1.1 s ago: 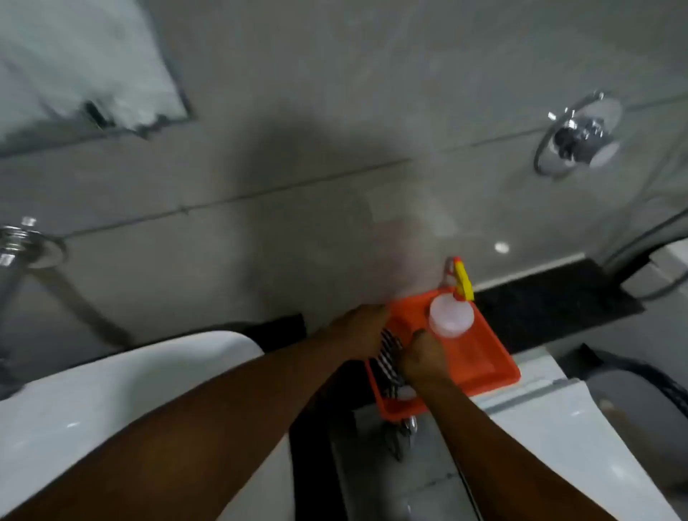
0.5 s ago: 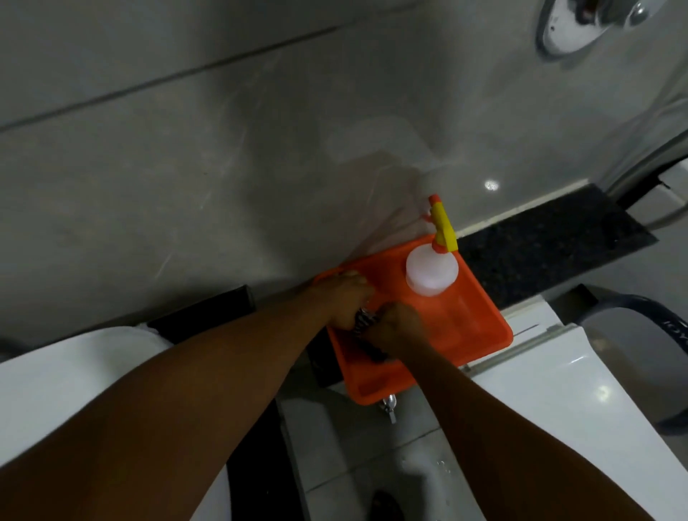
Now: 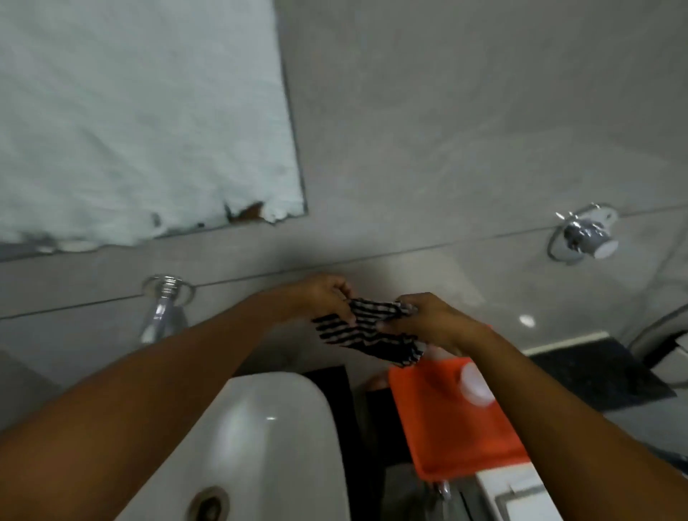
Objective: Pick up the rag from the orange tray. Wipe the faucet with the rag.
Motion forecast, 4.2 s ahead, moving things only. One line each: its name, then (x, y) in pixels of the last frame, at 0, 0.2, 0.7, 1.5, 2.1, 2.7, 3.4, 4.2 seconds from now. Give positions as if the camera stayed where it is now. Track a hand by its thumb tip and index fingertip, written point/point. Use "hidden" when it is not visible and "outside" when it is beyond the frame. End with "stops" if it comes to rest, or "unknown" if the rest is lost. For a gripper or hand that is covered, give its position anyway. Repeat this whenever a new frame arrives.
black and white checkered rag: (369, 330) (266, 300) (170, 299) (188, 290) (169, 336) (158, 410) (174, 304) (232, 427)
left hand: (348, 325)/(351, 306) (246, 296)/(243, 286) (146, 299)/(124, 293) (201, 311)/(198, 301) (185, 350)/(147, 337) (151, 410)/(180, 391) (181, 290)/(180, 303) (208, 435)/(231, 429)
right hand: (382, 329)/(392, 324) (275, 291)/(287, 289) (188, 285)/(202, 284) (241, 288)/(232, 251) (238, 286)/(232, 248) (237, 286)/(229, 248) (237, 288)/(231, 251) (232, 417)/(243, 397)

